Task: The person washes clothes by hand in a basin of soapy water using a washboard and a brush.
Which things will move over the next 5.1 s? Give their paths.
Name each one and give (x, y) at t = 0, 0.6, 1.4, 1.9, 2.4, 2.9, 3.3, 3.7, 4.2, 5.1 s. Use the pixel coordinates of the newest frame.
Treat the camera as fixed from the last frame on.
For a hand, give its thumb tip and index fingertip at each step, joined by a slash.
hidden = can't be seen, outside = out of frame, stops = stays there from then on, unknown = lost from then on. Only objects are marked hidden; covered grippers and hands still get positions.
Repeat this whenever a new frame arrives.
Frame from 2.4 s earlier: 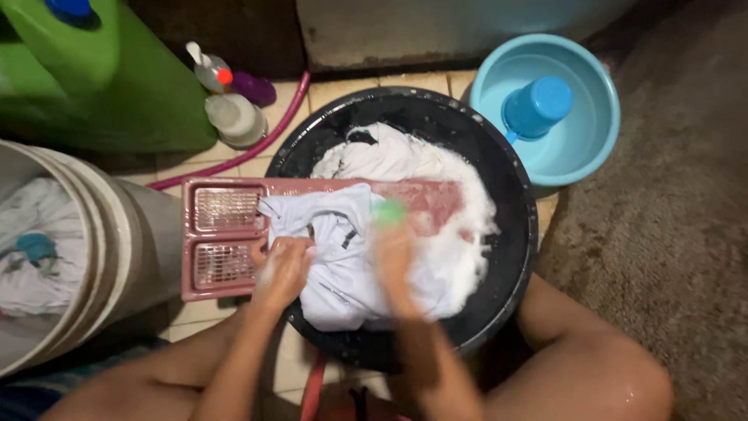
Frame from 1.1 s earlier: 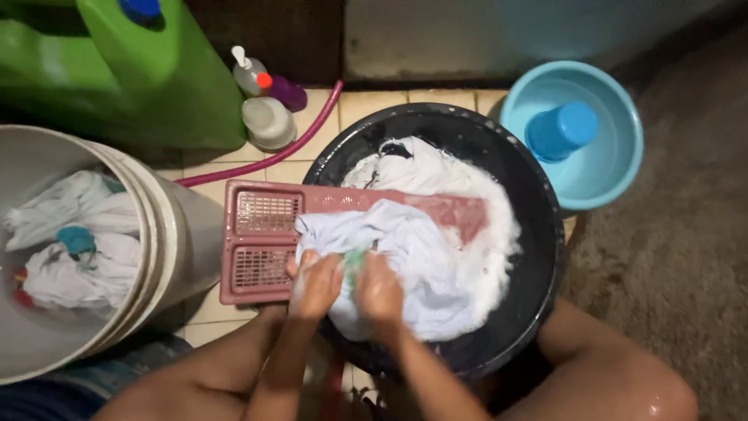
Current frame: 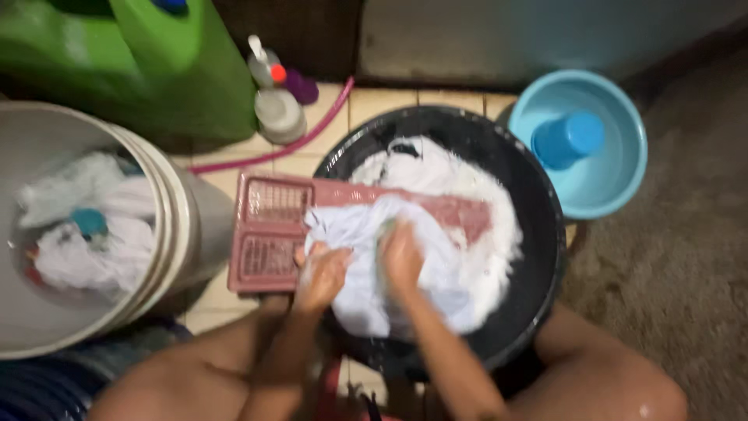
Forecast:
pale lavender shirt: (374, 263) (375, 269) (426, 198) (428, 197) (412, 206) (416, 201) (427, 203) (423, 205) (431, 200) (427, 194)
green scrubbing brush: (386, 243) (424, 257) (502, 224) (434, 306) (498, 235) (442, 276) (458, 267) (454, 269) (419, 254) (421, 215)
left hand: (344, 264)/(345, 261) (339, 261)/(344, 250) (409, 124)/(392, 99) (398, 286)/(399, 283) (355, 214)/(354, 206) (370, 211)/(359, 201) (378, 224)/(371, 220) (337, 200)/(331, 204) (369, 225)/(358, 222) (341, 258)/(341, 250)
right hand: (393, 233)/(402, 220) (417, 236)/(437, 222) (472, 186)/(490, 170) (414, 270)/(432, 261) (489, 200)/(501, 195) (428, 259)/(444, 246) (447, 251)/(468, 244) (441, 255)/(459, 244) (403, 244)/(415, 227) (409, 215)/(416, 207)

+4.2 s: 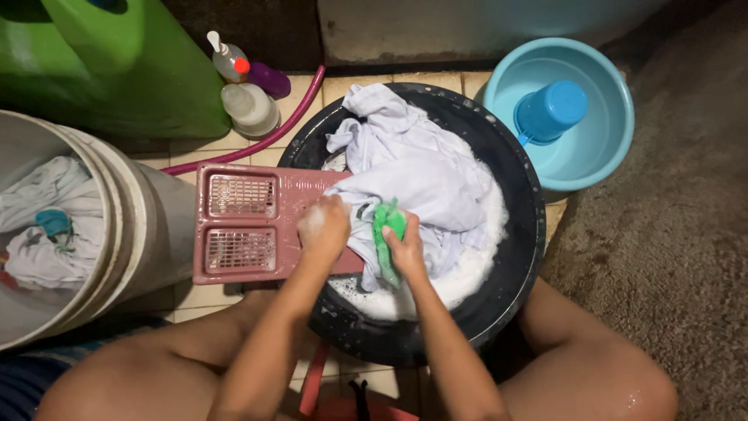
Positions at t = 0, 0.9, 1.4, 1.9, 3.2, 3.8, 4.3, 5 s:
pale lavender shirt: (411, 181) (406, 175) (412, 193) (408, 179) (412, 204) (518, 348) (391, 291) (375, 295)
green scrubbing brush: (388, 234) (394, 199) (338, 253) (348, 221) (469, 276) stops
left hand: (350, 210)/(339, 209) (323, 245)/(322, 237) (318, 243)/(316, 243) (319, 241)/(318, 247) (365, 255)/(387, 233) (541, 396)/(568, 376) (392, 329)/(399, 294) (373, 281)/(374, 269)
right hand: (387, 228)/(400, 211) (391, 198)/(398, 190) (397, 207)/(407, 197) (366, 212)/(372, 203) (374, 277)/(383, 265) (537, 307)/(544, 294) (411, 302)/(413, 283) (393, 275)/(400, 269)

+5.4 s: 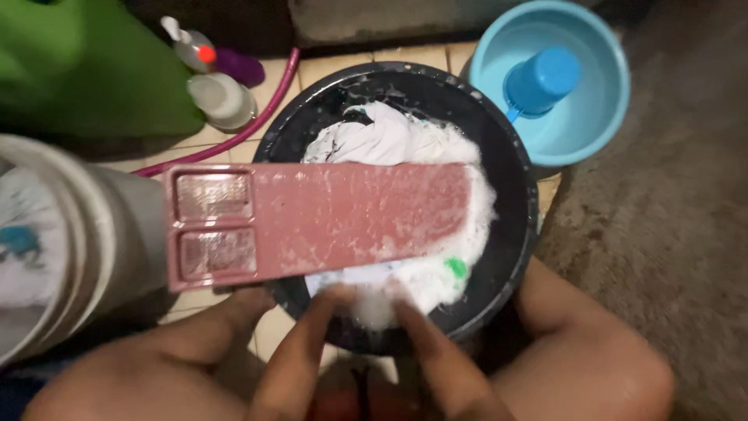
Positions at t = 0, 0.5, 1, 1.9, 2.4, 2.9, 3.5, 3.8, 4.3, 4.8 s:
pale lavender shirt: (356, 281) (411, 255) (394, 267) (387, 258) (383, 254) (469, 234) (409, 271) (359, 222) (374, 232) (379, 245)
left hand: (354, 301)/(355, 294) (375, 291)/(385, 275) (422, 364)/(430, 332) (367, 303)/(370, 281) (376, 327)/(376, 266) (377, 211)/(390, 198) (406, 307)/(424, 274) (313, 206)/(345, 192) (354, 213)/(357, 199) (361, 225)/(384, 225)
right hand: (374, 285)/(378, 284) (452, 310)/(455, 269) (427, 301)/(428, 283) (398, 277)/(394, 274) (403, 291)/(403, 287) (681, 352)/(664, 345) (444, 250)/(423, 242) (429, 253)/(395, 235) (450, 262)/(408, 243) (426, 246)/(423, 238)

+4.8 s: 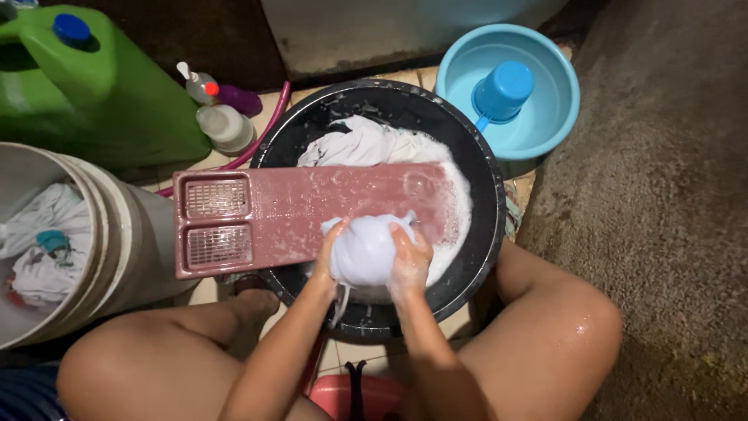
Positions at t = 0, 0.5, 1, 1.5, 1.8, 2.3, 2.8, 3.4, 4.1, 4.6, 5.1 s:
pale lavender shirt: (366, 249) (380, 242) (357, 267) (361, 254) (335, 202) outside (35, 238) stops
small light blue garment: hidden hidden hidden hidden hidden hidden hidden hidden (372, 283) (432, 259) (365, 252)
left hand: (342, 220)/(363, 222) (388, 218)/(393, 231) (372, 236)/(376, 247) (363, 228)/(363, 235) (288, 161)/(286, 163) (4, 188)/outside (338, 279)/(334, 282) (351, 289)/(347, 289) (402, 287)/(401, 274) (433, 274)/(437, 240) (323, 267)/(332, 244)
right hand: (395, 228)/(393, 223) (362, 264)/(367, 268) (323, 301)/(331, 298) (322, 298)/(335, 292) (331, 264)/(345, 243) (327, 287)/(338, 269) (385, 277)/(397, 270) (368, 269)/(375, 270) (384, 255)/(372, 256) (360, 264)/(352, 269) (375, 246)/(374, 238)

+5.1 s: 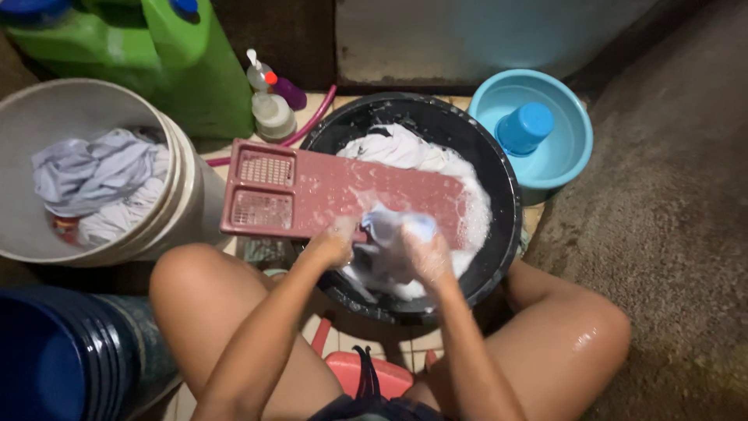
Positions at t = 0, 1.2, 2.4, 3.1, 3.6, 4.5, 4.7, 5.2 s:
small light blue garment: (392, 234) (400, 224) (389, 222) (406, 231) (402, 234) (392, 212) (402, 223) (387, 224)
left hand: (350, 244)/(361, 225) (368, 204)/(385, 203) (401, 260)/(398, 247) (364, 206)/(388, 204) (399, 240)/(402, 244) (391, 221)/(396, 216) (381, 215)/(394, 214) (398, 253)/(398, 271)
right hand: (404, 227)/(402, 222) (434, 219)/(422, 205) (403, 224)/(396, 223) (449, 230)/(444, 217) (406, 225)/(408, 224) (401, 234)/(402, 221) (455, 215)/(430, 211) (424, 202)/(426, 205)

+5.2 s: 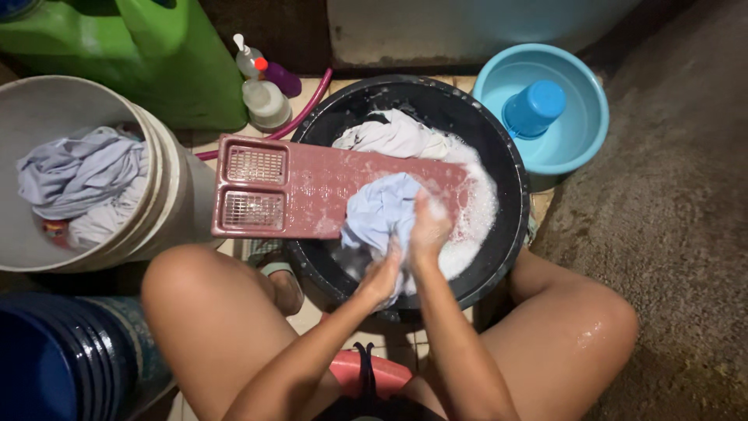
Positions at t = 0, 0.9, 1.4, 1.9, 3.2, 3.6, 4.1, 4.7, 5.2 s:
small light blue garment: (383, 216) (397, 212) (388, 215) (391, 222) (401, 229) (397, 245) (390, 255) (395, 266) (403, 285)
left hand: (396, 245)/(397, 263) (356, 199)/(399, 191) (412, 220)/(408, 224) (370, 198)/(380, 200) (384, 242)/(394, 245) (391, 259)/(395, 261) (346, 263)/(328, 262) (363, 267)/(358, 255) (363, 253)/(352, 241)
right hand: (422, 193)/(423, 197) (400, 225)/(396, 215) (401, 223)/(407, 225) (433, 224)/(429, 227) (387, 241)/(386, 249) (409, 249)/(396, 253) (449, 239)/(462, 239) (385, 280)/(383, 276) (381, 268)/(381, 267)

